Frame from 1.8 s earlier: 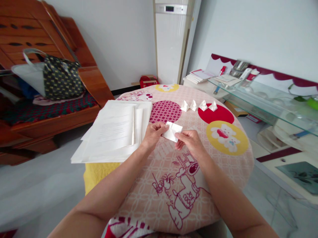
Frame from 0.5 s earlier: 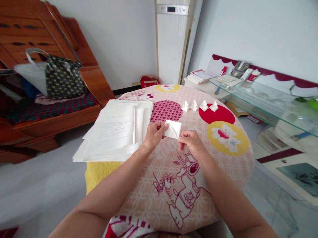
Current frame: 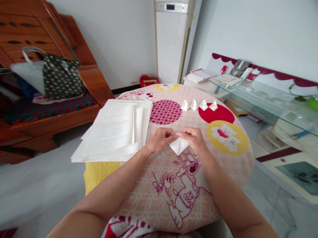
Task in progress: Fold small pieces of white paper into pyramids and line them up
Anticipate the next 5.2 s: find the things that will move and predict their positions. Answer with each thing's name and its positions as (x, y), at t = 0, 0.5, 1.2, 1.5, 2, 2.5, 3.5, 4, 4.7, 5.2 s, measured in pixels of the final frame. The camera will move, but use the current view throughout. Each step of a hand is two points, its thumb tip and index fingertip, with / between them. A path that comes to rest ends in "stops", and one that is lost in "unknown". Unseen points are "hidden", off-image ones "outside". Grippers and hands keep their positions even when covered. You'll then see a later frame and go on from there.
small folded white paper: (178, 145) (181, 138) (175, 137) (175, 131) (171, 136) (172, 146) (176, 148) (173, 147) stops
left hand: (179, 137)/(172, 142) (177, 130)/(169, 138) (174, 128)/(169, 136) (174, 128)/(171, 134) (170, 128)/(164, 135) (172, 136)/(170, 139) (170, 150)/(173, 150) (168, 144)/(170, 147) (171, 144)/(167, 144) (172, 143)/(169, 144)
right hand: (178, 134)/(180, 138) (184, 128)/(186, 133) (181, 132)/(183, 136) (181, 131)/(183, 135) (177, 141)/(181, 145) (181, 143)/(178, 144) (183, 145)/(176, 147) (180, 147)/(180, 151) (178, 142)/(180, 147) (178, 140)/(178, 145)

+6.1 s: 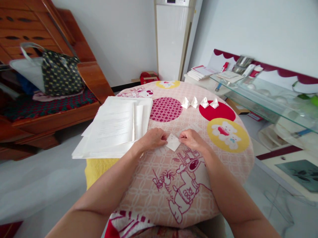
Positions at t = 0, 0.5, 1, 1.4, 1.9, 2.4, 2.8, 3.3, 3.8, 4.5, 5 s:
left hand: (165, 141)/(164, 143) (170, 137)/(168, 138) (170, 134)/(169, 136) (170, 134)/(169, 135) (170, 134)/(169, 134) (170, 134)/(169, 134) (170, 134)/(170, 134) (170, 134)/(170, 134) (166, 135)/(166, 138) (166, 139)/(166, 139) (167, 141)/(165, 140)
right hand: (181, 140)/(181, 144) (181, 140)/(181, 143) (181, 140)/(181, 143) (180, 139)/(180, 142) (181, 138)/(183, 141) (181, 140)/(183, 142) (180, 139)/(182, 140) (180, 138)/(178, 138) (173, 140)/(169, 137) stops

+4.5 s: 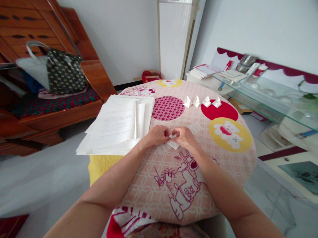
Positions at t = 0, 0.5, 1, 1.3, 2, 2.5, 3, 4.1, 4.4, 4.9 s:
small folded white paper: (173, 142) (173, 142) (172, 141) (174, 143) (175, 143) (175, 141) (176, 142) (178, 127) (175, 134) (175, 138)
left hand: (168, 138)/(167, 138) (168, 139)/(167, 139) (163, 140)/(167, 139) (169, 139)/(173, 138) (171, 138)/(174, 138) (170, 138)/(175, 133) (172, 138)/(179, 134) (172, 130)/(172, 127) (168, 134)/(172, 134) (168, 142)/(170, 142)
right hand: (173, 139)/(171, 136) (174, 139)/(172, 136) (173, 139)/(171, 136) (175, 139)/(173, 138) (178, 138)/(174, 137) (181, 140)/(179, 137) (184, 132)/(184, 136) (181, 131)/(182, 135) (182, 136)/(179, 138) (182, 142)/(179, 145)

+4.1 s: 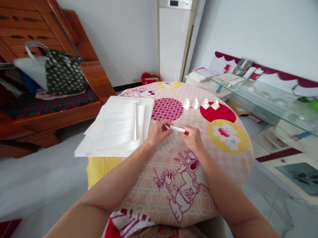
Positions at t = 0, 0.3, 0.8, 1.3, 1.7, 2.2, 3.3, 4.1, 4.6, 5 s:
small folded white paper: (177, 129) (175, 135) (175, 140) (175, 139) (175, 139) (175, 139) (177, 140) (176, 140) (178, 140) (174, 140)
left hand: (171, 131)/(172, 129) (168, 135)/(172, 135) (167, 144)/(170, 144) (170, 140)/(169, 144) (170, 139)/(167, 143) (169, 139)/(166, 143) (171, 139)/(177, 142) (173, 138)/(178, 141) (172, 139)/(178, 141) (169, 139)/(177, 139)
right hand: (180, 133)/(181, 137) (181, 137)/(178, 139) (181, 143)/(178, 147) (182, 140)/(182, 144) (181, 139)/(183, 142) (181, 139)/(182, 142) (181, 139)/(182, 142) (179, 140)/(181, 140) (185, 138)/(183, 138) (178, 141)/(177, 142)

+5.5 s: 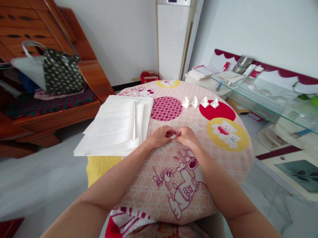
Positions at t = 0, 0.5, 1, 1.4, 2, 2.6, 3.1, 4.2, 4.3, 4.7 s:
small folded white paper: (173, 137) (172, 136) (171, 137) (174, 136) (172, 132) (172, 130) (173, 129) (176, 129) (176, 128) (173, 130)
left hand: (170, 139)/(176, 135) (170, 140)/(177, 130) (161, 140)/(174, 130) (172, 140)/(173, 133) (173, 129)/(171, 128) (172, 126)/(169, 128) (170, 126)/(169, 126) (173, 124)/(170, 128) stops
right hand: (174, 140)/(176, 140) (175, 140)/(176, 140) (174, 140)/(176, 139) (178, 140)/(177, 136) (179, 131)/(180, 133) (176, 130)/(178, 136) (176, 128)/(177, 135) (173, 130)/(171, 134) stops

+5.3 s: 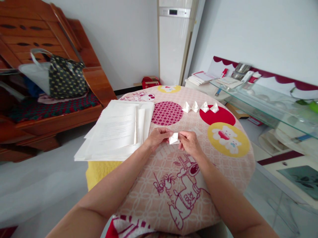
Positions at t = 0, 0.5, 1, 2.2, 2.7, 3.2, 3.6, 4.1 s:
small folded white paper: (173, 138) (175, 140) (175, 139) (173, 134) (172, 137) (171, 139) (175, 131) (174, 134)
right hand: (176, 134)/(179, 143) (176, 133)/(176, 139) (176, 134)/(177, 141) (175, 136)/(178, 143) (174, 139)/(179, 146) (173, 141)/(179, 147) (177, 135)/(181, 142) (177, 137)/(180, 144)

